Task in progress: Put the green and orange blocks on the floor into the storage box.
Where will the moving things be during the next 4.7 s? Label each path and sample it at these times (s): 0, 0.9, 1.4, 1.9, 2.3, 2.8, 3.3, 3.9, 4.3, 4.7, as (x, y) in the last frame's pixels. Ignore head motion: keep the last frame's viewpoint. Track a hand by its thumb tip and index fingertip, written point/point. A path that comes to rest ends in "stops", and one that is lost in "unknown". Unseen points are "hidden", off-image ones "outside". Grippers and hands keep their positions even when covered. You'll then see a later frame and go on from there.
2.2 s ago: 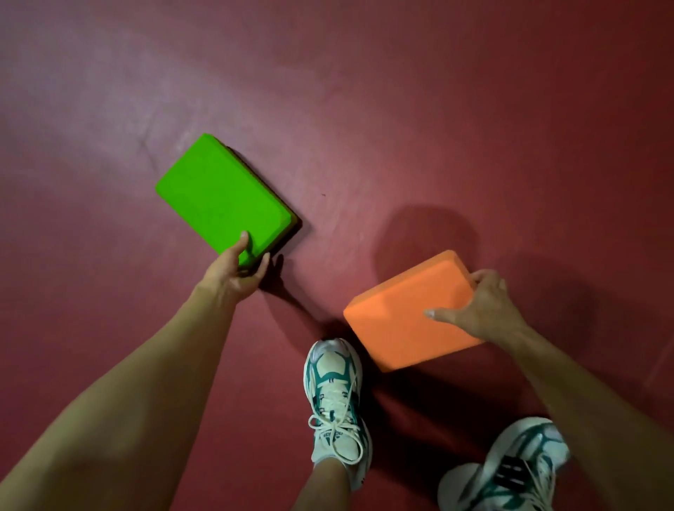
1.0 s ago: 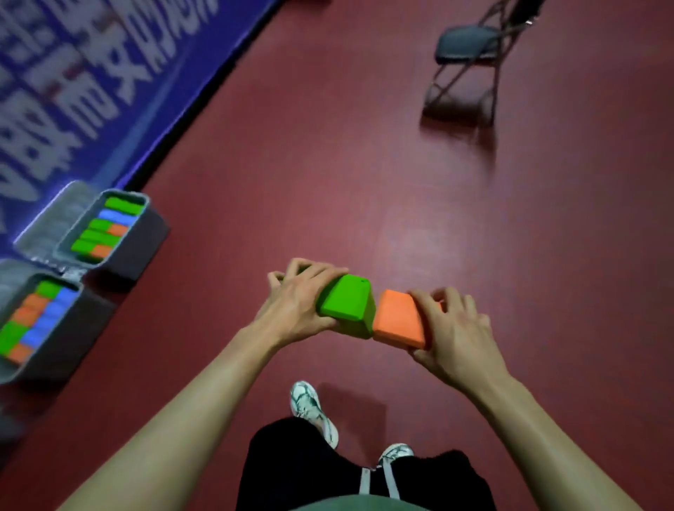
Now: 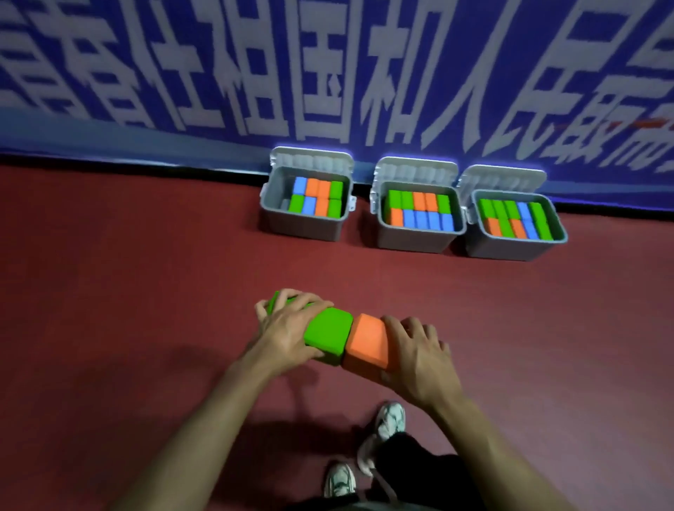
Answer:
green foam block: (318, 329) (193, 74) (229, 92) (265, 150) (283, 170) (285, 171) (282, 177) (285, 179) (287, 186) (290, 188)
orange foam block: (371, 345) (270, 165) (283, 146) (293, 177) (292, 179) stops
left hand: (324, 360)/(330, 304) (226, 149)/(211, 137) (250, 135)/(237, 136) (278, 173)/(265, 173) (291, 195)/(278, 195) (289, 194)/(282, 190) (281, 194)/(280, 197) (296, 192)/(284, 186) (291, 197)/(280, 182) (292, 197)/(280, 185)
right hand: (370, 373)/(382, 321) (267, 155)/(265, 136) (286, 137)/(282, 124) (296, 140)/(291, 142) unknown

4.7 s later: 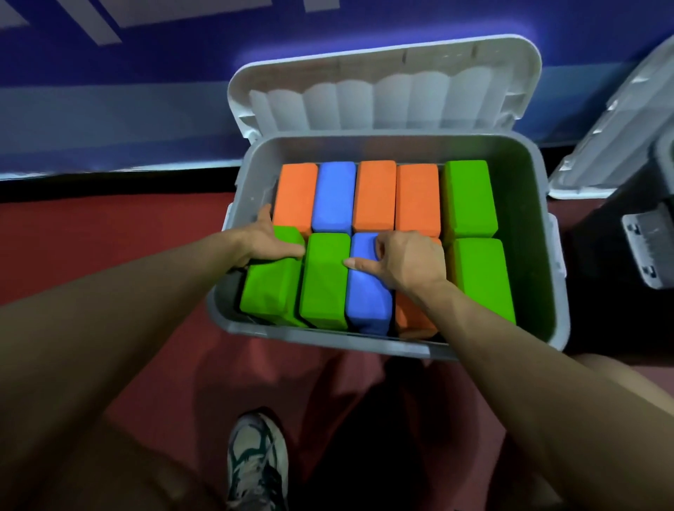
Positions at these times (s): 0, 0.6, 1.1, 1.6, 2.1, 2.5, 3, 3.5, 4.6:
green foam block: (273, 277) (278, 282) (264, 296) (253, 295) stops
left hand: (305, 252)/(264, 206) (297, 228)/(269, 215) (299, 228)/(293, 197) (323, 239)/(323, 205) (330, 249)/(332, 209) (359, 289)/(358, 233) (359, 323)/(383, 231) (351, 311)/(381, 229) (408, 294)/(421, 238)
right hand: (347, 262)/(392, 261) (346, 258)/(393, 258) (362, 267)/(384, 256) (348, 235)/(374, 199) (342, 235)/(370, 195) (423, 231)/(432, 173) (451, 263)/(483, 215) (449, 263)/(480, 216) (451, 263)/(463, 220)

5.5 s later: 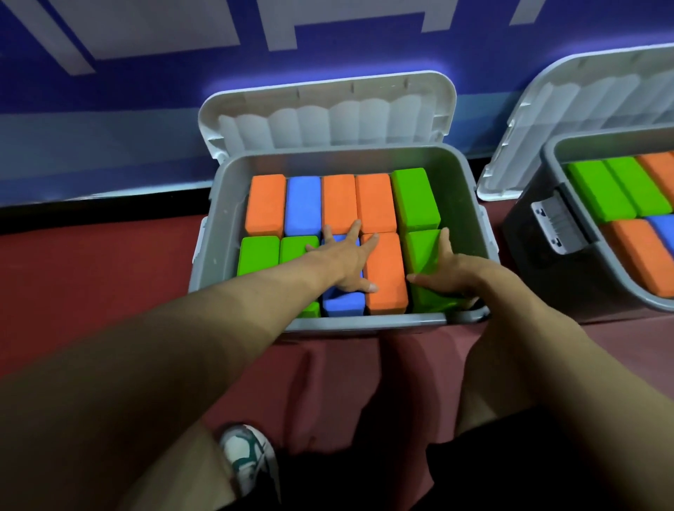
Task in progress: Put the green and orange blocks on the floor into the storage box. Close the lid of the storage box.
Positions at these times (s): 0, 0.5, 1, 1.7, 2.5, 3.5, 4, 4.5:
white ribbed box lid: (327, 114) (327, 114) (327, 114) (327, 114) (327, 114) (332, 87) (347, 219) (344, 238)
left hand: (376, 292)/(376, 236) (370, 278)/(373, 230) (367, 280)/(371, 231) (365, 279)/(369, 233) (250, 239)/(248, 240) (105, 141)/(183, 197) (198, 213)/(189, 238) (219, 231)/(197, 254)
right hand: (413, 279)/(449, 227) (406, 282)/(445, 225) (405, 271)/(436, 222) (413, 258)/(435, 221) (316, 122)/(319, 72) (329, 35)/(339, 33) (345, 305)/(337, 281) (462, 207)/(485, 205)

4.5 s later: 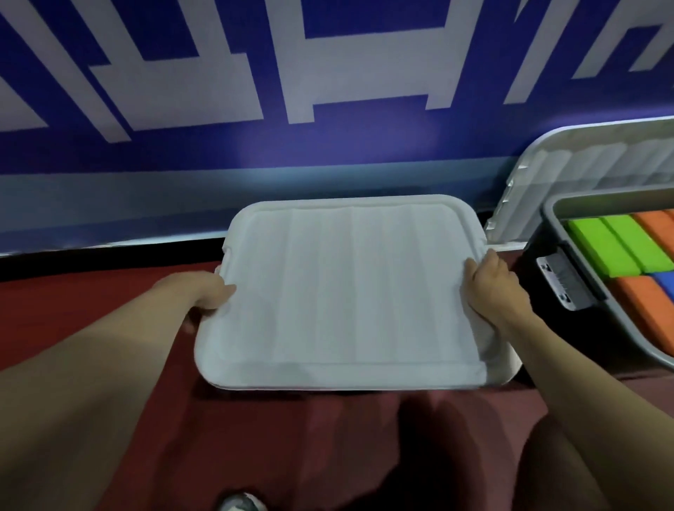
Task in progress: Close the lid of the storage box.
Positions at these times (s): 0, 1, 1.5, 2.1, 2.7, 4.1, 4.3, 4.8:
white ribbed box lid: (355, 292) (355, 281) (368, 270) (531, 244) stops
left hand: (232, 284)/(209, 307) (240, 273)/(221, 281) (259, 266)/(226, 246) (571, 290)/(560, 248) (638, 260)/(638, 241) outside/(654, 229) outside/(652, 239) (656, 265)/(623, 241)
right hand: (470, 263)/(491, 261) (479, 247)/(491, 263) (485, 240)/(495, 255) (615, 298)/(632, 283) outside outside outside outside

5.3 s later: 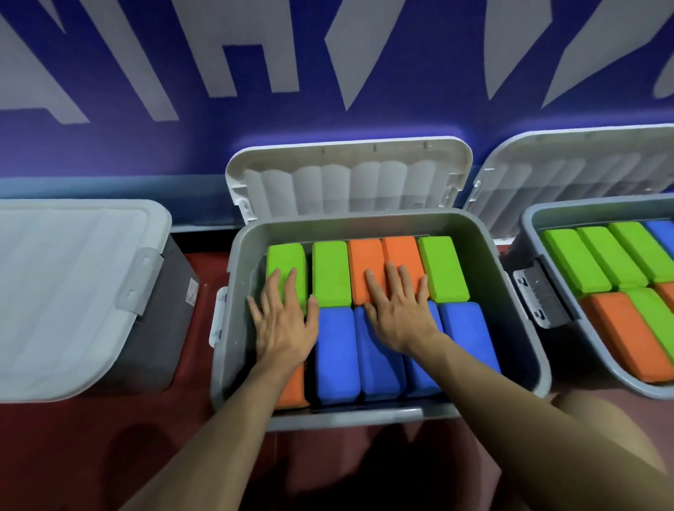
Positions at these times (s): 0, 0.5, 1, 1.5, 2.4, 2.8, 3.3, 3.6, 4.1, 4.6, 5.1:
left hand: (313, 301)/(291, 272) (293, 307)/(270, 282) (305, 303)/(284, 275) (307, 297)/(276, 274) (296, 296)/(282, 268) (292, 299)/(278, 272) (306, 302)/(258, 279) (308, 306)/(257, 288) (311, 301)/(271, 276) (299, 298)/(283, 266) (299, 305)/(284, 278)
right hand: (368, 305)/(374, 274) (334, 298)/(359, 277) (337, 302)/(334, 273) (322, 304)/(330, 269) (323, 320)/(333, 272) (324, 310)/(332, 271) (426, 353)/(448, 325) (427, 353)/(439, 319) (441, 339)/(455, 307) (416, 322)/(439, 305) (409, 304)/(435, 282)

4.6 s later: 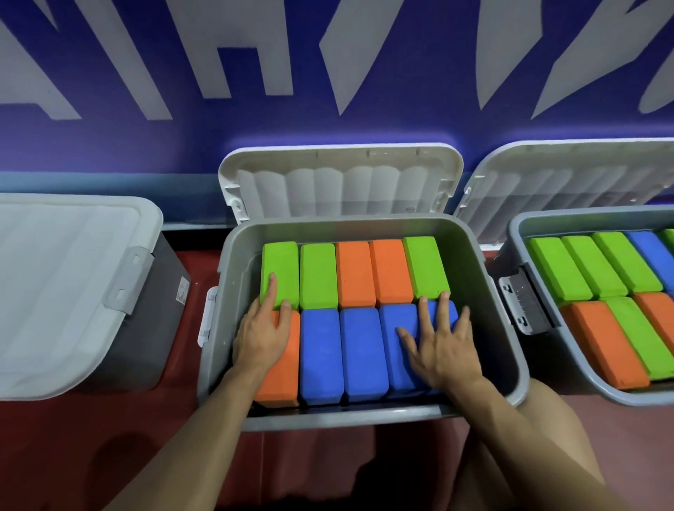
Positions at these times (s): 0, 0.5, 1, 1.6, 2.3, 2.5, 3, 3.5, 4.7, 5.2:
white ribbed box lid: (340, 181) (340, 181) (340, 181) (340, 181) (347, 201) (340, 202) (357, 299) (362, 322) (348, 310) (325, 281)
left hand: (287, 302)/(272, 271) (287, 309)/(274, 282) (289, 321)/(273, 291) (290, 305)/(292, 279) (258, 291)/(265, 271) (238, 206)/(230, 254) (228, 260)/(206, 245) (240, 308)/(217, 273) (228, 292)/(207, 292) (240, 259)/(190, 249)
right hand: (401, 328)/(425, 310) (395, 310)/(421, 288) (388, 311)/(418, 294) (343, 185)/(353, 148) (365, 183)/(363, 181) (362, 190)/(357, 184) (403, 383)/(367, 334) (367, 396)/(370, 355) (471, 280)/(499, 270) (449, 264)/(456, 274)

